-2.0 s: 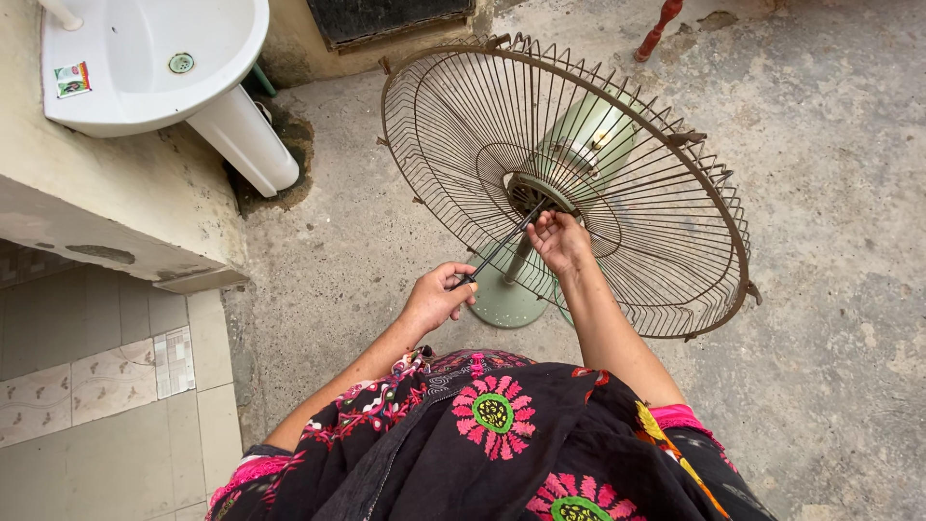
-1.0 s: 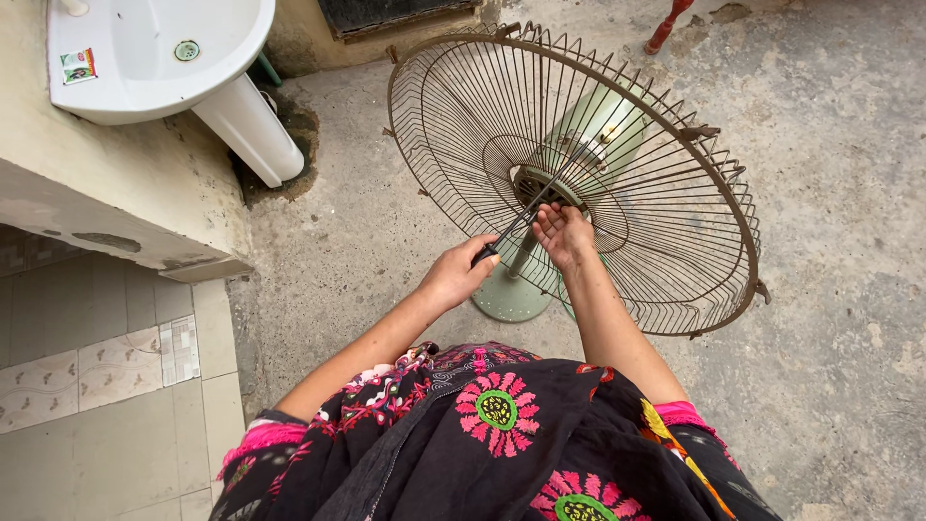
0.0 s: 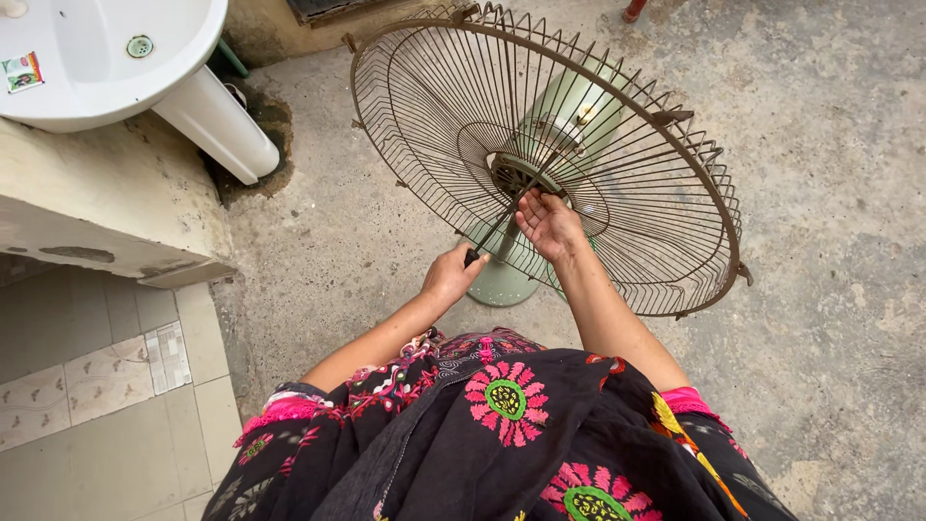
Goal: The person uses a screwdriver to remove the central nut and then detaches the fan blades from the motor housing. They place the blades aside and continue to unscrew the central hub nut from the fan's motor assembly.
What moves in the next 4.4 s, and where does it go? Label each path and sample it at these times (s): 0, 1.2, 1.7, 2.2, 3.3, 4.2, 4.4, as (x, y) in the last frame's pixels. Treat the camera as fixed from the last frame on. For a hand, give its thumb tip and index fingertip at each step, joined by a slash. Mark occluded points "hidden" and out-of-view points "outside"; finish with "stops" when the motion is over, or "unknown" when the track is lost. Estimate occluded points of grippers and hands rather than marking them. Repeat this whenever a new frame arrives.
long black-handled screwdriver: (506, 211) (534, 194) (526, 205) (504, 219) (501, 249) stops
left hand: (484, 262)/(469, 263) (540, 212)/(533, 224) (527, 234)/(524, 239) (477, 273)/(471, 266) (471, 290)/(476, 287) (476, 294)/(478, 294) (480, 295)/(481, 296)

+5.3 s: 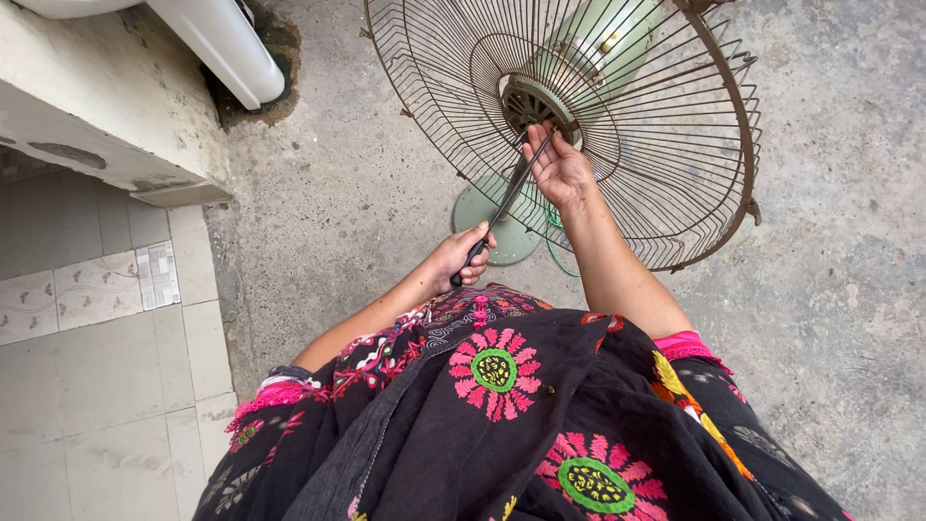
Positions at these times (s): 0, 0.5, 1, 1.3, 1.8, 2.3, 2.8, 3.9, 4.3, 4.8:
long black-handled screwdriver: (502, 208) (506, 199) (499, 194) (502, 187) (499, 196) (495, 194) (493, 200) (477, 200) (480, 184) (476, 171)
left hand: (481, 225)/(490, 246) (487, 261)/(466, 227) (459, 225)/(479, 240) (473, 227)/(472, 235) (474, 224)/(489, 236) (476, 233)/(468, 219) (464, 224)/(474, 226) (466, 235)/(463, 227) (470, 227)/(461, 207) (461, 218)/(457, 196)
right hand: (558, 132)/(545, 125) (554, 132)/(546, 128) (557, 121)/(548, 119) (555, 121)/(547, 119) (556, 118)/(547, 116) (552, 125)/(545, 123) (551, 125)/(545, 129) (545, 127)/(533, 123) (522, 114)/(510, 113) (523, 117)/(513, 107)

